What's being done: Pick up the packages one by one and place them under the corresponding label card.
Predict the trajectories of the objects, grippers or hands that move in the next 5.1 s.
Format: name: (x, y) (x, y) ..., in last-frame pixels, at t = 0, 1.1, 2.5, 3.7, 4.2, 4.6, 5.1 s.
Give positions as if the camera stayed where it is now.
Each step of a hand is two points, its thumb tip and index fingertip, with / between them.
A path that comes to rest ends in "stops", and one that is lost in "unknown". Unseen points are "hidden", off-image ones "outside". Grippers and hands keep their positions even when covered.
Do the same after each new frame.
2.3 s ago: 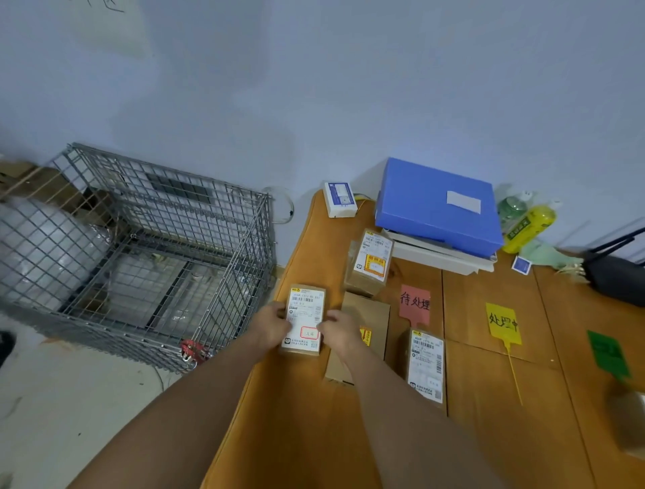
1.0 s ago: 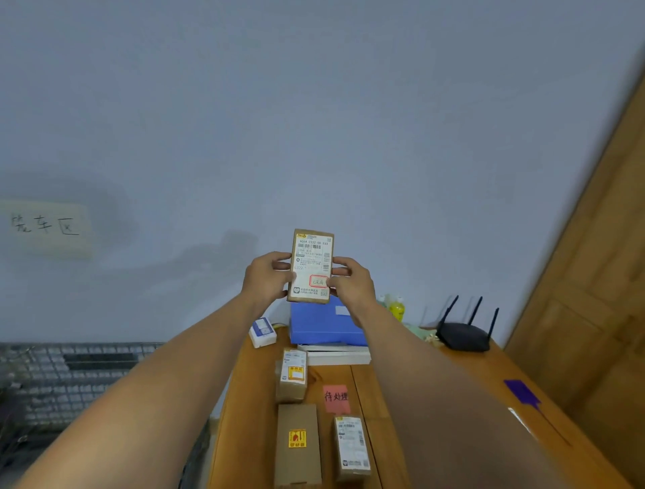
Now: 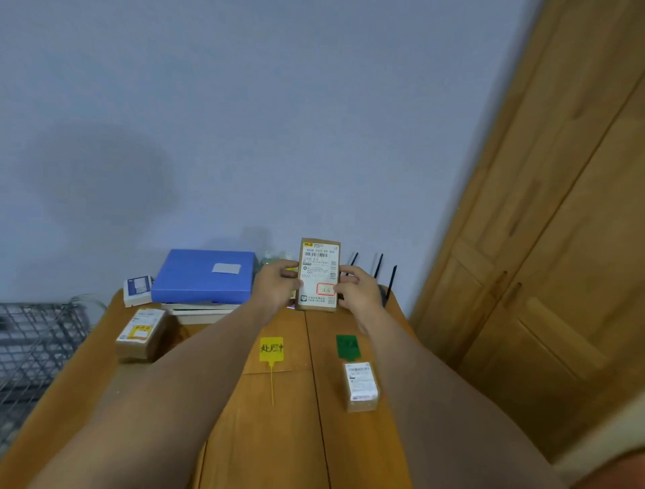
small box with white label and red-outlined sticker: (319, 274) (381, 439) (381, 448) stops
left hand: (300, 284)/(299, 265) (380, 451)/(374, 435) (291, 441)/(281, 436) (64, 337)/(65, 333) (87, 314)/(88, 312) (103, 325)/(102, 326) (127, 333)/(132, 328)
right hand: (337, 291)/(336, 272) (406, 449)/(401, 429) (336, 415)/(331, 402) (139, 333)/(148, 320) (131, 317)/(151, 311) (133, 326)/(140, 326) (143, 334)/(147, 331)

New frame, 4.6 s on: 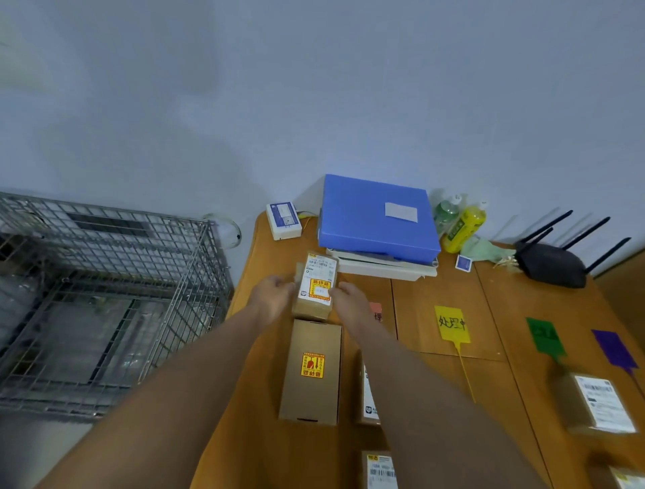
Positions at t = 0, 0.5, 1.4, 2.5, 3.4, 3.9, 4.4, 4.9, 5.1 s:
small box with white label and yellow sticker: (316, 283) (316, 282) (368, 182) (574, 159) (496, 379) (480, 389) stops
left hand: (293, 282)/(282, 277) (308, 289)/(307, 279) (359, 202)/(348, 180) (565, 202)/(540, 164) (494, 397)/(481, 384) (477, 405)/(460, 391) (477, 351)/(454, 335) (371, 272)/(361, 264) (317, 280)/(309, 267)
right hand: (330, 290)/(330, 286) (326, 293)/(325, 287) (387, 218)/(391, 193) (619, 211)/(623, 172) (527, 412)/(517, 378) (505, 414)/(496, 388) (513, 359)/(505, 341) (467, 296)/(462, 271) (418, 311)/(420, 284)

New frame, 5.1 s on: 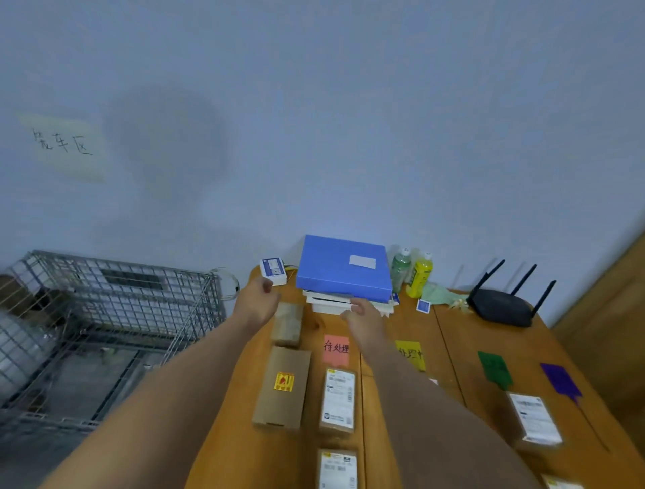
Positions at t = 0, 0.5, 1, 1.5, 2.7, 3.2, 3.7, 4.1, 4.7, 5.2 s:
flat cardboard box with yellow fragile stickers: (283, 387) (283, 387) (283, 387) (280, 386) (311, 256) (344, 262) (364, 279) (360, 246) (389, 260) (426, 292)
left hand: (275, 293)/(272, 286) (266, 353)/(258, 348) (273, 383)/(271, 384) (272, 379)/(272, 382) (319, 238)/(311, 235) (338, 236)/(335, 236) (329, 229)/(327, 229) (315, 227)/(308, 217) (330, 261)/(336, 252) (367, 290)/(368, 266)
right hand: (344, 314)/(350, 299) (288, 370)/(298, 364) (288, 386)/(304, 380) (290, 382)/(299, 380) (316, 252)/(322, 235) (362, 265)/(364, 264) (381, 273)/(384, 259) (413, 257)/(424, 262) (438, 277)/(449, 266) (476, 313)/(476, 303)

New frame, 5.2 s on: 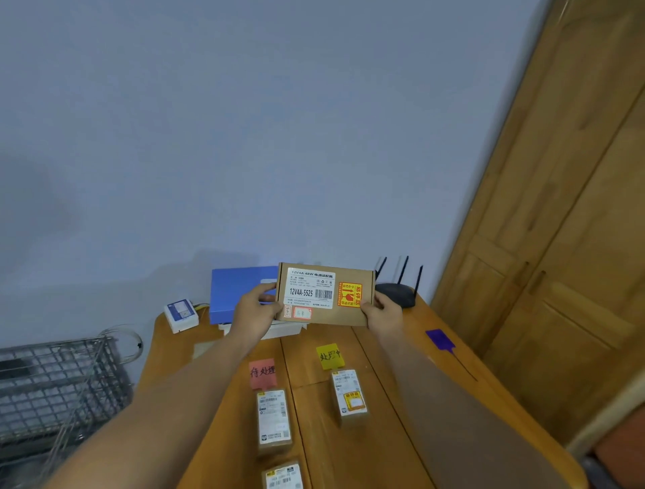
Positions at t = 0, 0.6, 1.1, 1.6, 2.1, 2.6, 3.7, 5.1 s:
flat cardboard box with yellow fragile stickers: (326, 294) (450, 294) (504, 283) (507, 317) (483, 354) (480, 359) hidden hidden
small taped brown box with white label: (204, 350) (204, 350) (204, 350) (204, 350) (204, 350) (204, 350) (204, 350) (209, 365)
left hand: (278, 305)/(275, 284) (388, 304)/(376, 287) (441, 293)/(429, 280) (470, 329)/(466, 324) (456, 365)/(447, 362) (456, 369)/(444, 365) (305, 298)/(288, 294) (186, 344)/(176, 347)
right hand: (364, 301)/(363, 294) (458, 296)/(458, 286) (502, 287)/(499, 277) (513, 319)/(508, 311) (495, 353)/(490, 348) (491, 360)/(487, 358) (375, 259)/(367, 244) (212, 339)/(223, 335)

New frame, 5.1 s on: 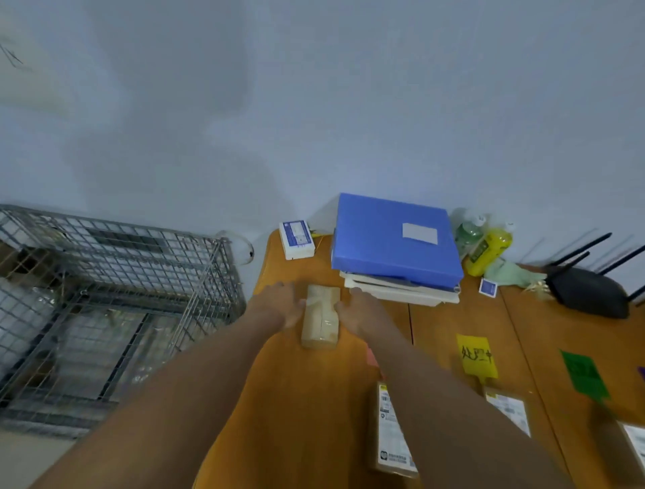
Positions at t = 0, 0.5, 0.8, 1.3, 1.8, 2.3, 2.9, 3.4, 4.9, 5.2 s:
small taped brown box with white label: (321, 316) (321, 309) (318, 289) (316, 168) (377, 105) (427, 144) (416, 131) (424, 119) (637, 372) (560, 473)
left hand: (304, 296)/(291, 292) (312, 323)/(306, 315) (316, 305)/(307, 307) (330, 167)/(299, 190) (386, 46)/(399, 97) (427, 80)/(408, 105) (417, 169)/(417, 128) (427, 160)/(422, 125) outside outside
right hand: (337, 300)/(349, 293) (319, 326)/(331, 320) (322, 311)/(330, 295) (331, 193)/(334, 173) outside/(483, 15) (483, 42)/(508, 50) outside/(568, 13) (556, 15)/(539, 32) outside outside

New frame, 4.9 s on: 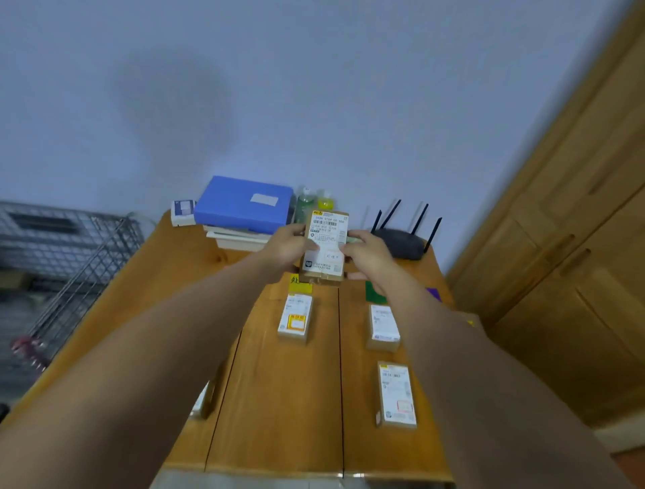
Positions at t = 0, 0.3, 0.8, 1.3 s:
small taped brown box with white label: (326, 245) (305, 323) (290, 384) (291, 390)
left hand: (315, 249)/(320, 233) (296, 312)/(303, 308) (282, 377)/(290, 369) (284, 386)/(288, 378)
right hand: (341, 249)/(344, 235) (318, 321)/(320, 310) (300, 382)/(302, 372) (299, 388)/(301, 380)

